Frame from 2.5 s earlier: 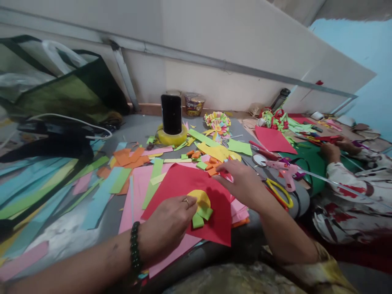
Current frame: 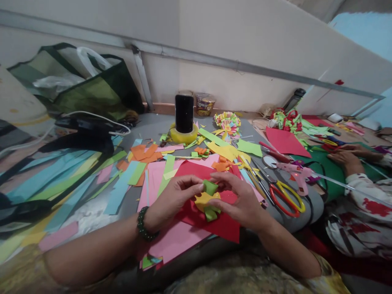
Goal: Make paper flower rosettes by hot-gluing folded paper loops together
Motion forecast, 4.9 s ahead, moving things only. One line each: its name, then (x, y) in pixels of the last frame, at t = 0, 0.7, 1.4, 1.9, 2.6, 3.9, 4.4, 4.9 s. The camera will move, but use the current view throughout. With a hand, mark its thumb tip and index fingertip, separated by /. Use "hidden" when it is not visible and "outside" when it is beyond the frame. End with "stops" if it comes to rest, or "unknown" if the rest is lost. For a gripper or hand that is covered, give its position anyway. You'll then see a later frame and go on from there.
green folded paper loop: (210, 188) (219, 187) (216, 192) (217, 195) (218, 196) (218, 196) (218, 197) (217, 199)
left hand: (211, 185)/(205, 191) (213, 188)/(209, 194) (208, 197)/(209, 189) (201, 202)/(205, 209) (200, 202)/(209, 205) (200, 202)/(207, 207) (199, 201)/(207, 208) (194, 201)/(205, 204)
right hand: (207, 198)/(206, 180) (221, 192)/(216, 184) (220, 192)/(218, 188) (220, 192)/(217, 195) (220, 193)/(217, 197) (219, 191)/(216, 194) (218, 194)/(215, 197) (225, 191)/(213, 198)

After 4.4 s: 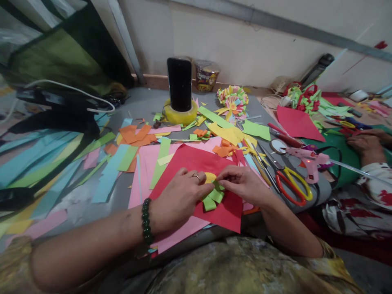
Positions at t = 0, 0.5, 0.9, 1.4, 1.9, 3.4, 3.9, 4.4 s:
pink hot glue gun: (310, 158) (310, 158) (310, 158) (310, 158) (310, 158) (356, 161) (303, 176) (246, 194)
green folded paper loop: (219, 185) (217, 188) (217, 189) (218, 188) (219, 190) (214, 199) stops
left hand: (198, 189)/(206, 195) (192, 189)/(205, 192) (191, 190)/(202, 194) (192, 191)/(200, 195) (191, 189)/(199, 193) (202, 196)/(202, 201) (197, 199)/(200, 204) (197, 200)/(199, 203)
right hand: (219, 182)/(215, 185) (227, 179)/(213, 186) (223, 181)/(210, 188) (225, 179)/(211, 185) (236, 187)/(219, 185) (323, 160)/(330, 174) unknown

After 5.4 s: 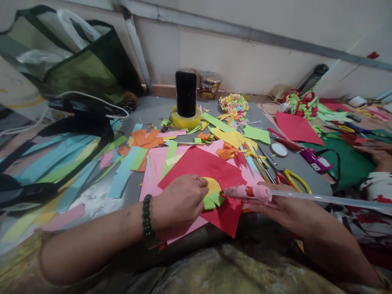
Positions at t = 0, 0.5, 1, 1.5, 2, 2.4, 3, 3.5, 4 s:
pink hot glue gun: (278, 191) (301, 191) (324, 161) (312, 159) stops
green folded paper loop: hidden hidden hidden hidden hidden hidden (226, 134) (224, 165) (217, 183)
left hand: (202, 197)/(202, 202) (200, 197)/(202, 203) (198, 196)/(204, 201) (199, 196)/(204, 201) (197, 198)/(202, 204) (197, 197)/(202, 201) (197, 198)/(202, 201) (204, 185)/(203, 186) (196, 191)/(197, 200)

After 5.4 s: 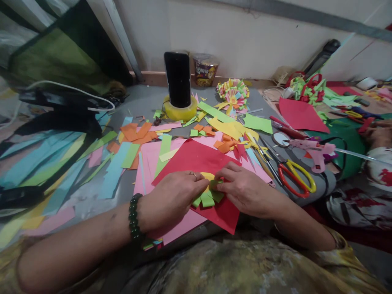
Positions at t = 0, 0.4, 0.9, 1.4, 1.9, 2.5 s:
right hand: (223, 187)/(214, 193) (226, 185)/(213, 191) (226, 185)/(214, 190) (223, 187)/(215, 187) (223, 185)/(211, 189) (229, 185)/(218, 184)

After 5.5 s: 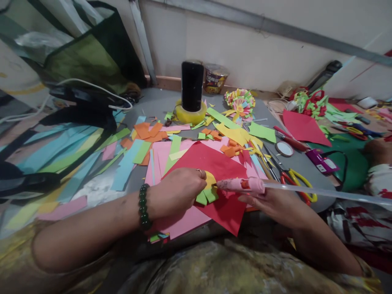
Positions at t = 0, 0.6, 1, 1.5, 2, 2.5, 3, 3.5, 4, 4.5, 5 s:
pink hot glue gun: (246, 186) (249, 191) (347, 156) (314, 159) (317, 163) stops
green folded paper loop: hidden hidden hidden hidden hidden (206, 127) (205, 127) (217, 148) (209, 164) (204, 160) (204, 161)
left hand: (192, 189)/(197, 197) (192, 189)/(196, 197) (189, 188)/(194, 199) (190, 188)/(195, 198) (192, 189)/(196, 197) (191, 190)/(195, 197) (192, 190)/(194, 197) (208, 176)/(206, 175) (210, 173)/(209, 170) (204, 161)/(204, 166) (209, 163)/(197, 169)
right hand: (237, 199)/(219, 187) (242, 206)/(223, 194) (319, 155)/(329, 167) (302, 166)/(315, 176) (230, 146)/(225, 149) (213, 133)/(208, 135) (212, 137)/(206, 136) (222, 147)/(217, 137) (209, 168)/(206, 156) (207, 176)/(197, 153) (252, 143)/(251, 128)

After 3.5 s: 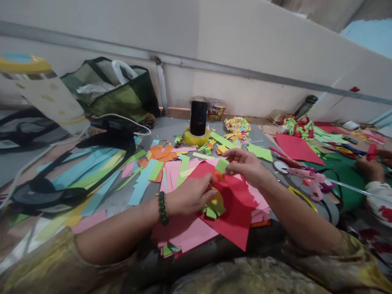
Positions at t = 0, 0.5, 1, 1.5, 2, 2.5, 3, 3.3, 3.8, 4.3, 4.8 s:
green folded paper loop: (222, 166) (215, 180) (210, 176) (211, 177) (212, 180) (214, 189) (223, 197) (223, 197) stops
left hand: (214, 191)/(212, 191) (216, 187)/(215, 186) (211, 177)/(210, 182) (215, 179)/(204, 184) (212, 182)/(204, 188) (213, 188)/(209, 194) (201, 201)/(206, 208) (200, 202)/(209, 207) (200, 204)/(211, 207) stops
right hand: (226, 165)/(221, 156) (215, 182)/(213, 173) (214, 191)/(204, 170) (251, 161)/(249, 148) (258, 159)/(255, 152) (222, 190)/(217, 190) (226, 199)/(224, 201) (226, 200)/(224, 202) (226, 200)/(222, 202) (234, 201)/(219, 201) (230, 203)/(218, 201)

